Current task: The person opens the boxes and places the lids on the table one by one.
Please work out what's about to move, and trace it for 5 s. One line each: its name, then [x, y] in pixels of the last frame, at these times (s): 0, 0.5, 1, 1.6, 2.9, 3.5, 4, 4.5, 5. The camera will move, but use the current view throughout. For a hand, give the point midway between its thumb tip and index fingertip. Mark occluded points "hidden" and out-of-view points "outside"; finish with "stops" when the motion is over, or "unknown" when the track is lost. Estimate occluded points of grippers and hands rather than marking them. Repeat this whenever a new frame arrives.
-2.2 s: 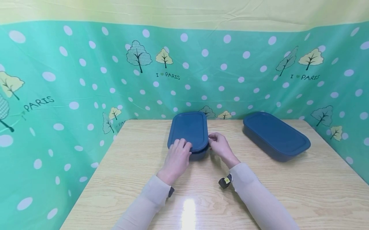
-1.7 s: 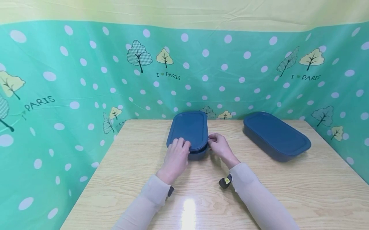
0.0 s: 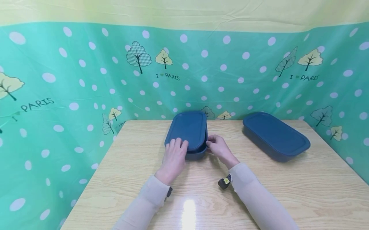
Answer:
dark blue plastic lid: [187, 130] [186, 128] [185, 128] [184, 127] [182, 122] [181, 120] [179, 119] [177, 118] [175, 117]
left hand: [182, 152] [183, 149] [182, 147] [181, 146] [176, 142] [174, 140] [172, 139] [169, 138] [167, 137]

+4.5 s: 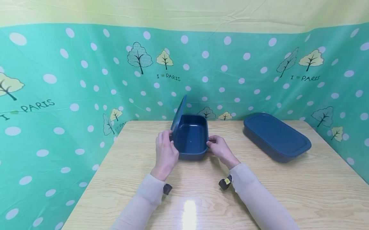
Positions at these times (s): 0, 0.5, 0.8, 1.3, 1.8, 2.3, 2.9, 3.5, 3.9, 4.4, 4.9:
dark blue plastic lid: [178, 118] [176, 118] [174, 118] [172, 119] [170, 119] [169, 120] [169, 121] [168, 122] stops
left hand: [170, 138] [168, 137] [167, 137] [165, 136] [163, 136] [162, 136] unknown

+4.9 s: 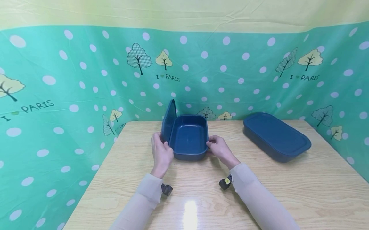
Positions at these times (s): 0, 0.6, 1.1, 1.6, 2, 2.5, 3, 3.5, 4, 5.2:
dark blue plastic lid: [169, 124] [169, 124] [168, 125] [167, 125] [166, 126] [164, 127] [163, 129] [162, 129] [160, 130] [157, 132]
left hand: [162, 139] [162, 140] [162, 140] [160, 140] [158, 140] [155, 141] [153, 140] [150, 141] [147, 142] [143, 144]

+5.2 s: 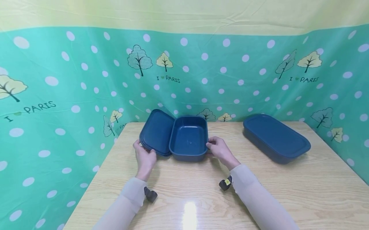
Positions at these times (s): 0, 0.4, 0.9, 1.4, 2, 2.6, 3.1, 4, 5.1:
left hand: [143, 145] [142, 146] [141, 147] [140, 150] [138, 152] [138, 156] [137, 157] [139, 159] [141, 155]

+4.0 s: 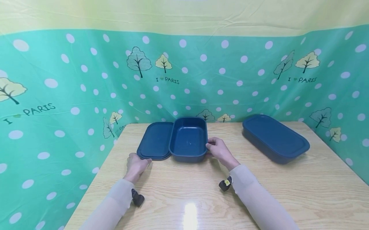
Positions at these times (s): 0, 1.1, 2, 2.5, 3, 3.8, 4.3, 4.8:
left hand: [139, 160] [141, 156] [149, 150] [153, 146] [157, 141] [167, 140] [174, 138] [181, 136]
right hand: [205, 144] [205, 143] [207, 141] [213, 140] [220, 138] [229, 137] [237, 135] [246, 133]

